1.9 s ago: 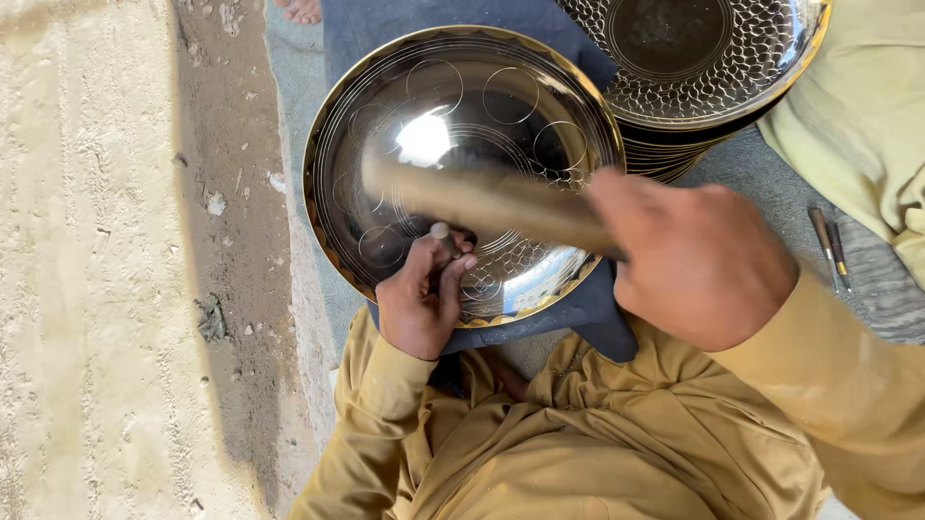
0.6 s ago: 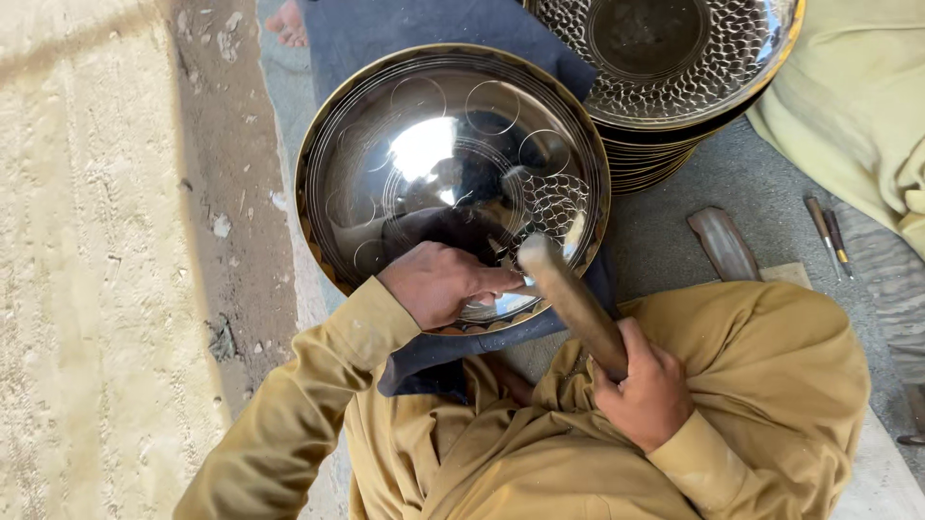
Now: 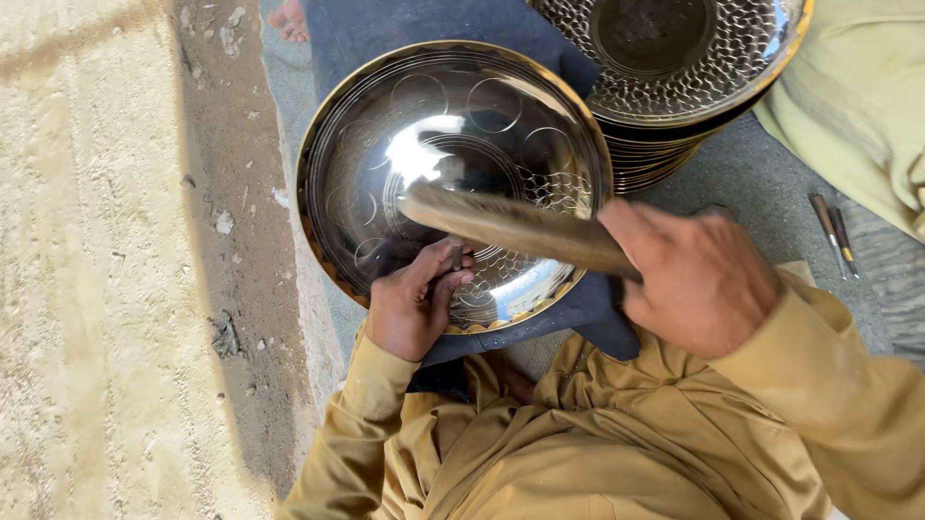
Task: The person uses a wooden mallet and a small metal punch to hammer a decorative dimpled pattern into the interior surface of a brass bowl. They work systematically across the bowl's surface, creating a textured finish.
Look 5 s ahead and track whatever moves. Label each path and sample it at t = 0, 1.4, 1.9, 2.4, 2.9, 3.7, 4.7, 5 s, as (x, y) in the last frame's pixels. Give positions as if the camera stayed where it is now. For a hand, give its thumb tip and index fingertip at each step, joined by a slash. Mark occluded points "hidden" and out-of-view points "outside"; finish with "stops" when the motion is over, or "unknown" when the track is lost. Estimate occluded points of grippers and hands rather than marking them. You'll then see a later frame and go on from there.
wooden mallet stick: (556, 238) (546, 210) (580, 247) (605, 293) (536, 230) (591, 198) (590, 312) (600, 342)
small metal punch: (457, 256) (430, 281) (478, 264) (488, 264) (426, 274) (438, 269) (521, 286) (524, 319)
left hand: (459, 273)/(459, 240) (458, 280)/(435, 271) (479, 284)/(484, 248) (468, 287)/(504, 256) (457, 287)/(431, 278) (473, 282)/(447, 279) (494, 300)/(535, 279) (495, 324)/(545, 308)
right hand: (625, 284)/(609, 227) (489, 233)/(489, 190) (647, 303)/(638, 252) (607, 349)/(630, 330) (561, 238)/(548, 202) (601, 213)/(574, 160) (608, 357)/(632, 336) (609, 361)/(626, 330)

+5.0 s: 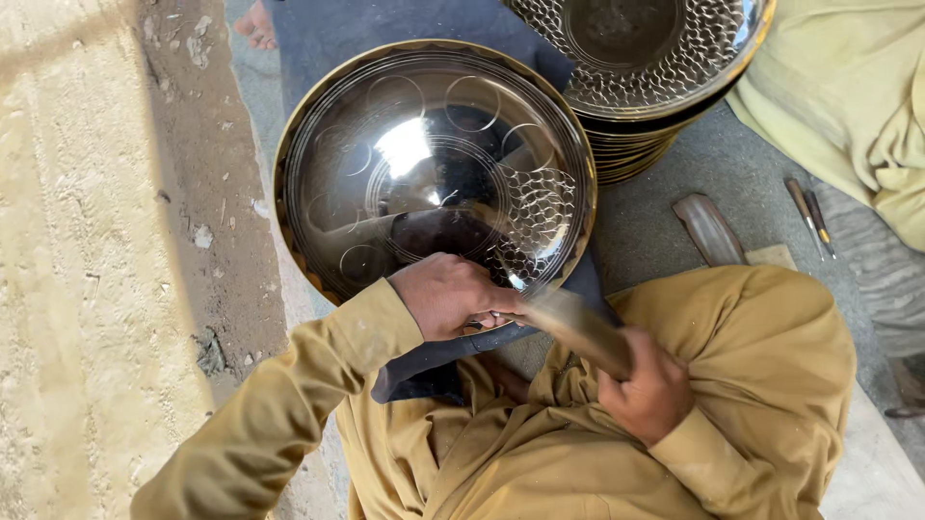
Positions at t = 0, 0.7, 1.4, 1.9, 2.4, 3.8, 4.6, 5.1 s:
wooden mallet stick: (590, 337) (595, 303) (546, 220) (565, 216) (609, 325) (596, 217) (629, 299) (624, 257)
small metal punch: (515, 316) (517, 285) (414, 304) (488, 273) (535, 301) (448, 267) (533, 283) (522, 269)
left hand: (487, 322)/(535, 305) (459, 298)/(516, 276) (443, 292)/(410, 277) (490, 300)/(503, 253) (499, 313)/(542, 292) (471, 287)/(452, 261) (496, 295)/(539, 272) (484, 290)/(516, 255)
right hand: (599, 355)/(614, 324) (609, 354)/(627, 333) (480, 232)/(470, 213) (590, 290)/(614, 234) (630, 372)/(649, 340) (639, 239)/(603, 197) (637, 348)/(663, 316) (633, 318)/(651, 289)

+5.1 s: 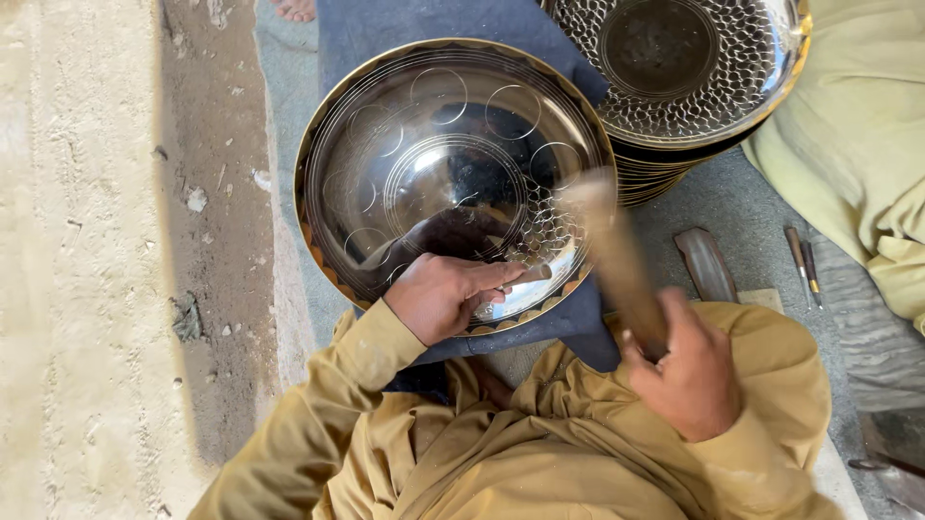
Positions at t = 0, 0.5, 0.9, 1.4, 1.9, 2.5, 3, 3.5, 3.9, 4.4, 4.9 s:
wooden mallet stick: (626, 274) (592, 220) (629, 202) (613, 262) (646, 307) (624, 233) (619, 218) (602, 214) (631, 277) (620, 295) (582, 217)
small metal punch: (526, 276) (432, 268) (442, 271) (495, 267) (538, 278) (485, 259) (435, 263) (448, 256) (532, 267) (522, 262) (440, 255)
left hand: (485, 293)/(523, 261) (463, 277)/(440, 268) (471, 276)/(449, 265) (495, 286)/(499, 243) (499, 289)/(551, 268) (484, 278)/(491, 241) (470, 273)/(445, 268) (474, 271)/(457, 257) (510, 289)/(544, 252) (474, 277)/(532, 249) (463, 263)/(444, 255)
right hand: (628, 336)/(649, 310) (632, 244)/(599, 190) (574, 201)/(557, 178) (669, 301)/(657, 245) (638, 355)/(670, 330) (663, 313)/(667, 268) (622, 227)/(604, 195) (647, 236)/(613, 189) (652, 329)/(676, 281) (646, 344)/(658, 306) (632, 247)/(614, 202)

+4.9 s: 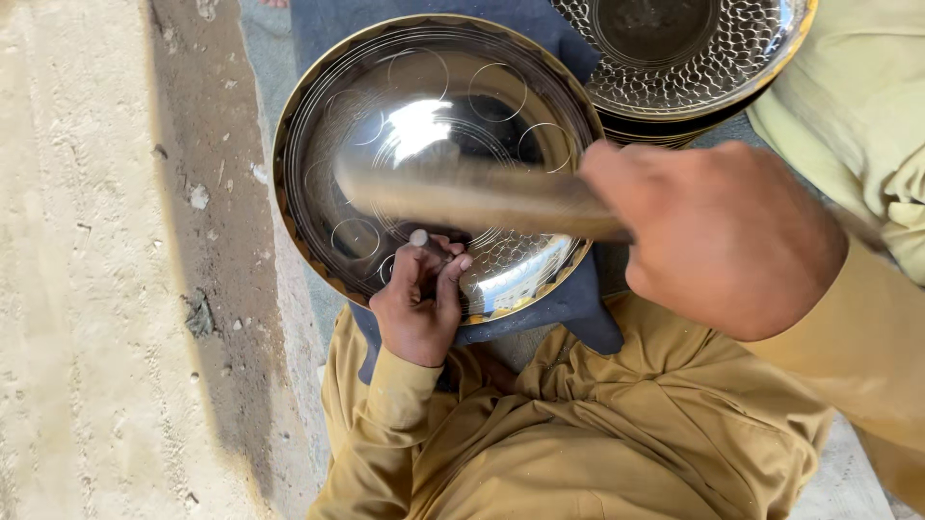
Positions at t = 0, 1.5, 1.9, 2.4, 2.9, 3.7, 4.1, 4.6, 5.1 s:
wooden mallet stick: (578, 204) (610, 189) (635, 279) (682, 277) (611, 254) (594, 190) (654, 277) (593, 345) (709, 356)
small metal punch: (435, 248) (425, 226) (530, 258) (489, 225) (503, 244) (427, 249) (532, 257) (310, 247) (337, 322)
left hand: (459, 256)/(439, 249) (463, 251)/(451, 241) (502, 285)/(535, 245) (489, 261)/(495, 209) (490, 266)/(507, 227) (455, 253)/(433, 219) (488, 271)/(544, 242) (359, 263)/(351, 270) (369, 344)/(357, 342)
right hand: (633, 233)/(612, 186) (677, 228)/(662, 171) (657, 329)/(682, 287) (646, 332)/(684, 309) (660, 302)/(664, 258) (598, 191)/(588, 153) (656, 343)/(674, 298) (608, 349)/(600, 322) (712, 326)/(700, 299)

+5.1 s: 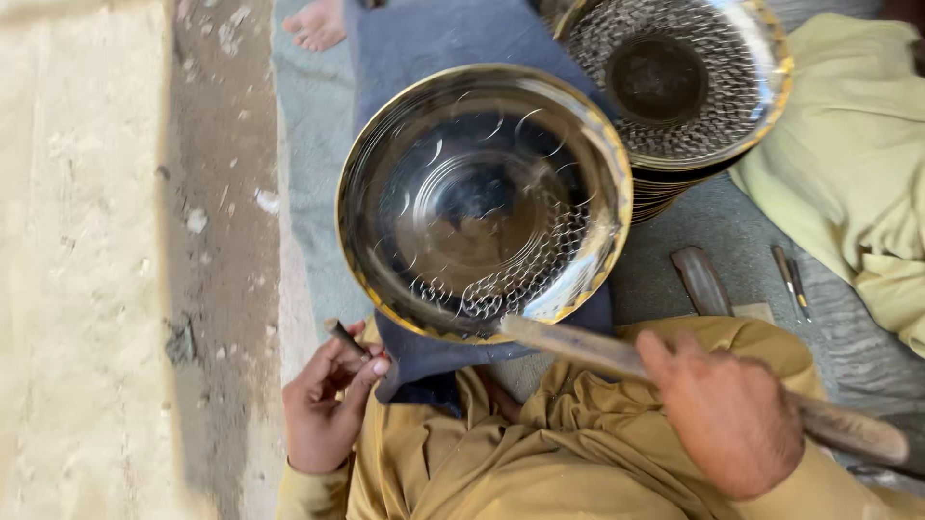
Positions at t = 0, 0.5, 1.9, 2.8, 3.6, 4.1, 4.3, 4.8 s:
wooden mallet stick: (694, 381) (623, 159) (653, 304) (648, 265) (623, 308) (624, 323) (654, 321) (617, 271)
small metal punch: (350, 341) (415, 305) (567, 262) (479, 267) (566, 279) (576, 298) (568, 276) (502, 259)
left hand: (379, 364)/(368, 362) (434, 333)/(415, 288) (516, 272)/(569, 248) (505, 271)/(499, 253) (537, 287)/(585, 269) (533, 301)/(585, 297) (529, 288)/(573, 264) (498, 276)/(506, 245)
right hand: (695, 354)/(684, 330) (607, 240)/(629, 195) (648, 345)/(677, 317) (668, 293)/(634, 225) (635, 359)/(664, 316) (612, 358)/(641, 338) (631, 356)/(663, 328) (667, 315)/(651, 253)

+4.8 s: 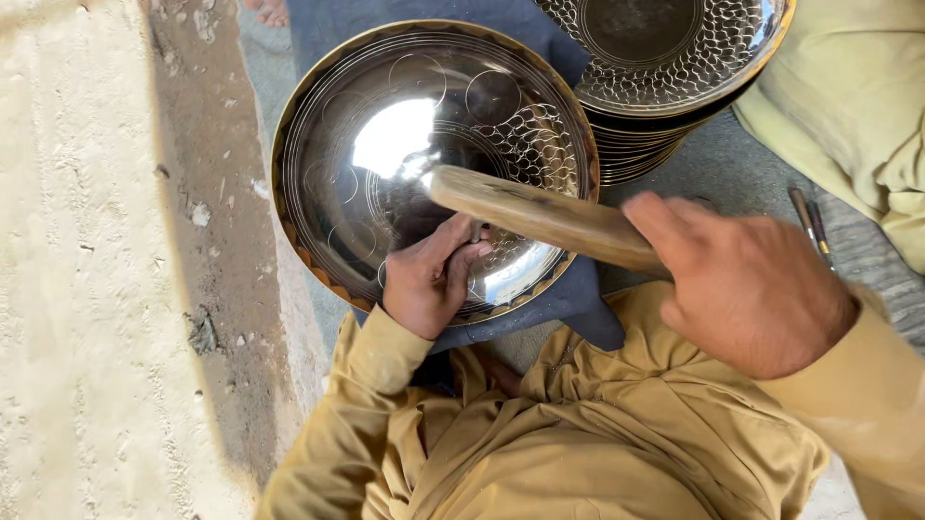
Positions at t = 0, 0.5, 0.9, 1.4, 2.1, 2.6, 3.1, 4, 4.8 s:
wooden mallet stick: (600, 233) (619, 180) (638, 243) (630, 298) (590, 203) (660, 200) (620, 205) (616, 209) (626, 158)
small metal punch: (476, 231) (446, 237) (500, 229) (544, 268) (463, 236) (432, 247) (475, 229) (498, 240) (430, 244)
left hand: (474, 249)/(476, 215) (471, 252)/(458, 213) (500, 253)/(510, 206) (486, 266)/(551, 255) (465, 255)/(465, 220) (466, 254)/(445, 244) (483, 254)/(475, 207) (484, 264)/(500, 224) (463, 262)/(452, 251)
right hand: (660, 277)/(636, 208) (642, 203)/(608, 129) (693, 290)/(697, 216) (615, 326)/(651, 291) (649, 251)/(623, 191) (580, 195)/(575, 160) (684, 259)/(662, 182) (655, 291)/(661, 235) (584, 146)/(582, 109)

